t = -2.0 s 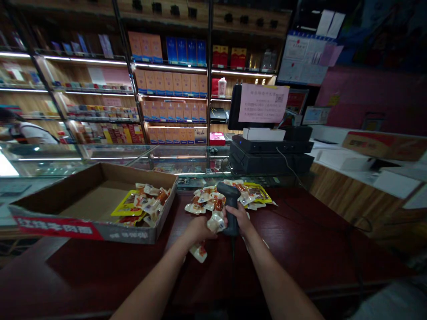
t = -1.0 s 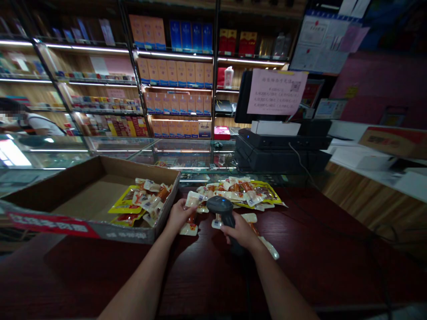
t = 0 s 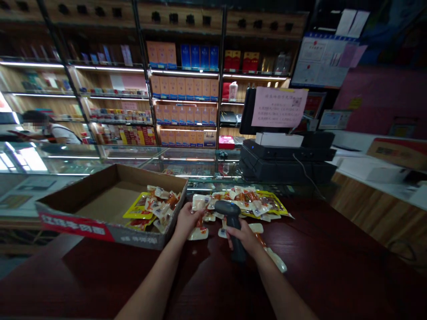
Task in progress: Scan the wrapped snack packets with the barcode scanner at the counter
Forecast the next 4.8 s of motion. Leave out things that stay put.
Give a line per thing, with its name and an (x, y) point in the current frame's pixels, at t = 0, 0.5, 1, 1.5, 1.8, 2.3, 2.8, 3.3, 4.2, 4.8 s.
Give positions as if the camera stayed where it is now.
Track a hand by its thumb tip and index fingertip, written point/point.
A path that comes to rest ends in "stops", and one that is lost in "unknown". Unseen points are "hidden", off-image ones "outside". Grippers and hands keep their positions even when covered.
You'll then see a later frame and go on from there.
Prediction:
black handheld barcode scanner: (233, 223) (202, 208) (223, 218) (263, 222) (268, 226) (250, 224) (244, 227) (244, 228) (225, 216) (244, 222)
white-ended clear snack packet: (199, 216) (154, 192) hidden hidden hidden hidden hidden hidden hidden hidden
white-ended clear snack packet: (265, 245) (265, 245) (265, 245) (265, 245) (249, 260) (209, 217) (208, 215) (210, 215) (157, 198) hidden
left hand: (203, 208)/(198, 207) (160, 187)/(153, 184) (207, 218)/(210, 211) (255, 250)/(255, 251) (258, 257)/(258, 254) (210, 218)/(206, 209) (209, 220)/(204, 209) (210, 221)/(208, 212) (162, 193)/(157, 184) (207, 211)/(200, 210)
right hand: (225, 226)/(226, 222) (193, 215)/(196, 208) (214, 222)/(218, 222) (255, 224)/(256, 223) (260, 227)/(259, 221) (244, 226)/(244, 224) (239, 232)/(240, 228) (238, 233)/(239, 228) (220, 220)/(222, 223) (239, 222)/(238, 220)

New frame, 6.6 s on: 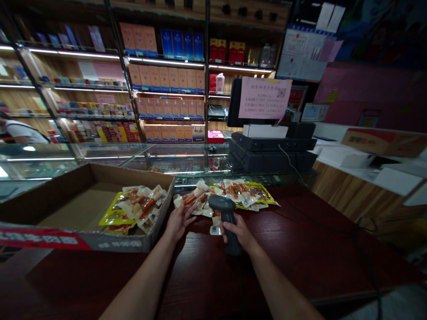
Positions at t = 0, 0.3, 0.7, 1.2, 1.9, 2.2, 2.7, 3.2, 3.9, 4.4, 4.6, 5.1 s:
black handheld barcode scanner: (228, 219) (231, 215) (226, 220) (226, 220) (201, 207) (195, 212) (224, 208) (232, 207) (226, 213) (225, 215) (225, 215) (222, 208)
white-ended clear sausage snack packet: (190, 198) (188, 201) (187, 202) (187, 202) (136, 179) (139, 192) (141, 197) (141, 197) (141, 197) (141, 197) (141, 197) hidden
white-ended clear snack packet: hidden hidden hidden hidden hidden hidden (188, 198) (187, 200) (191, 202) (190, 203) (191, 203) (181, 188)
left hand: (185, 202)/(191, 200) (181, 202)/(184, 204) (179, 201)/(183, 210) (179, 201)/(183, 210) (128, 186)/(134, 188) (123, 193)/(125, 193) (187, 200)/(187, 193) (189, 200)/(187, 202) (184, 209)/(186, 202) (185, 207)/(187, 201) (185, 208)/(187, 201) (177, 196)/(176, 191)
right hand: (223, 222)/(221, 220) (225, 219)/(227, 220) (219, 225)/(221, 221) (219, 226)/(220, 221) (193, 216)/(194, 210) (186, 221)/(187, 213) (218, 211)/(220, 212) (226, 210)/(226, 212) (220, 218)/(223, 215) (219, 219)/(222, 218) (219, 218)/(221, 217) (216, 211)/(217, 211)

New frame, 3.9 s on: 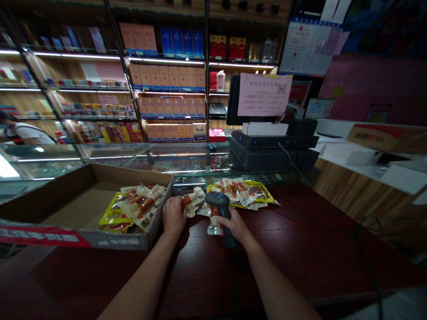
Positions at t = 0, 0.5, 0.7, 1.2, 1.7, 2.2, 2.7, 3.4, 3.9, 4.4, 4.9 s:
black handheld barcode scanner: (223, 212) (222, 214) (222, 214) (218, 208) (186, 203) (220, 204) (224, 209) (221, 217) (219, 220) (219, 217) (195, 206)
white-ended clear snack packet: (189, 201) (189, 202) (189, 202) (179, 188) (129, 195) (136, 195) (136, 195) (136, 195) (136, 195) (136, 195) hidden
white-ended clear snack packet: (195, 202) (195, 202) (195, 202) (195, 202) (194, 203) (193, 204) (194, 207) (183, 196) (182, 196) (182, 193) (143, 192)
left hand: (182, 208)/(184, 202) (183, 207)/(185, 201) (182, 208)/(185, 201) (174, 196)/(173, 190) (135, 190)/(116, 185) (191, 202)/(187, 199) (196, 211)/(191, 211) (190, 199)/(185, 200) (190, 199)/(187, 197) (189, 198)/(187, 194) (141, 191)/(138, 188)
right hand: (216, 217)/(220, 215) (215, 218)/(218, 218) (215, 218)/(218, 216) (212, 210)/(213, 210) (178, 207)/(179, 202) (214, 207)/(216, 210) (217, 213)/(218, 211) (215, 222)/(215, 219) (213, 225)/(213, 221) (214, 220)/(214, 218) (188, 211)/(188, 206)

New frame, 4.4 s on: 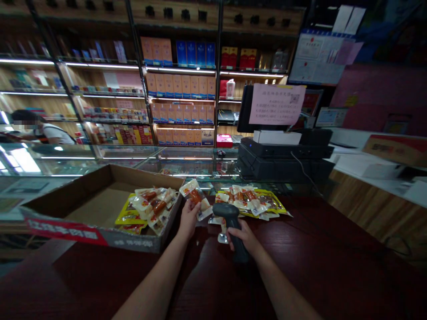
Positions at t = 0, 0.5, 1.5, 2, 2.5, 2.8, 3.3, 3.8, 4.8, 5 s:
black handheld barcode scanner: (232, 225) (209, 211) (240, 220) (238, 219) (235, 227) (234, 226) (235, 227) (222, 215) (249, 215) (254, 217)
white-ended clear snack packet: (195, 197) (158, 194) hidden hidden hidden hidden hidden hidden hidden hidden
white-ended clear snack packet: hidden hidden (217, 213) (212, 216) (197, 196) (197, 197) (198, 197) (172, 180) (155, 192) (155, 192)
white-ended clear snack packet: (223, 228) (223, 228) (223, 228) (223, 228) (223, 228) (223, 228) (223, 228) (226, 228) (232, 228) (234, 225)
left hand: (202, 203)/(199, 198) (157, 193)/(153, 190) (220, 213)/(213, 203) (212, 212)/(206, 213) (205, 203)/(199, 204) (204, 203)/(198, 205) (204, 204)/(197, 206) (169, 183)/(167, 185) (231, 232)/(226, 228) (230, 234)/(225, 228)
right hand: (228, 227)/(226, 225) (204, 217)/(202, 211) (235, 222)/(234, 219) (234, 223)/(233, 221) (230, 231)/(228, 226) (229, 230)/(228, 226) (230, 231)/(228, 225) (218, 219)/(215, 213) (246, 217)/(245, 220) (250, 219)/(247, 219)

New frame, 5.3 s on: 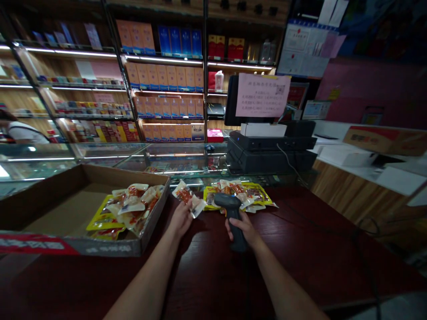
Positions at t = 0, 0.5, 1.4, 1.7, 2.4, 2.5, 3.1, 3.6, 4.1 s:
black handheld barcode scanner: (233, 215) (226, 223) (226, 222) (228, 220) (190, 214) (187, 217) (234, 208) (234, 215) (227, 221)
white-ended clear snack packet: (188, 198) (182, 200) (181, 201) (187, 201) (121, 200) (122, 198) hidden hidden hidden
yellow-edged snack packet: (211, 197) (211, 197) (211, 197) (211, 197) (211, 197) (211, 197) (211, 197) (209, 199) (195, 193)
left hand: (194, 201)/(194, 198) (195, 203)/(190, 203) (194, 203)/(191, 201) (195, 201)/(195, 199) (140, 199)/(135, 197) (141, 197)/(133, 192) (202, 202)/(199, 205) (204, 201)/(198, 203) (194, 203)/(189, 208)
right hand: (229, 218)/(224, 213) (220, 228)/(218, 222) (221, 226)/(219, 221) (224, 223)/(220, 218) (184, 221)/(181, 212) (180, 224)/(178, 216) (228, 210)/(230, 212) (229, 218)/(227, 213) (222, 226)/(220, 221)

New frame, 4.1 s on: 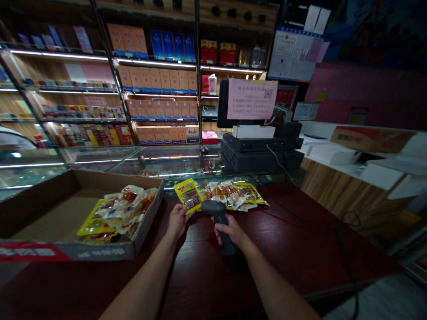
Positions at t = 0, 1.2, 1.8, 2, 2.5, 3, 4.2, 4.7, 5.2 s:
black handheld barcode scanner: (220, 220) (193, 213) (172, 216) (179, 214) (231, 210) (234, 209) (224, 216) (214, 215) (176, 215)
yellow-edged snack packet: (189, 195) hidden (127, 195) (132, 191) (122, 196) (122, 196) (122, 196) (122, 196) hidden
white-ended clear snack packet: hidden hidden hidden (206, 204) (208, 197) (211, 196) (189, 206) (184, 203) (111, 201)
right hand: (215, 225)/(213, 220) (187, 217)/(186, 212) (163, 221)/(164, 215) (171, 219)/(172, 213) (225, 211)/(225, 210) (229, 210)/(228, 208) (218, 219)/(218, 215) (209, 217)/(209, 215) (168, 220)/(168, 214)

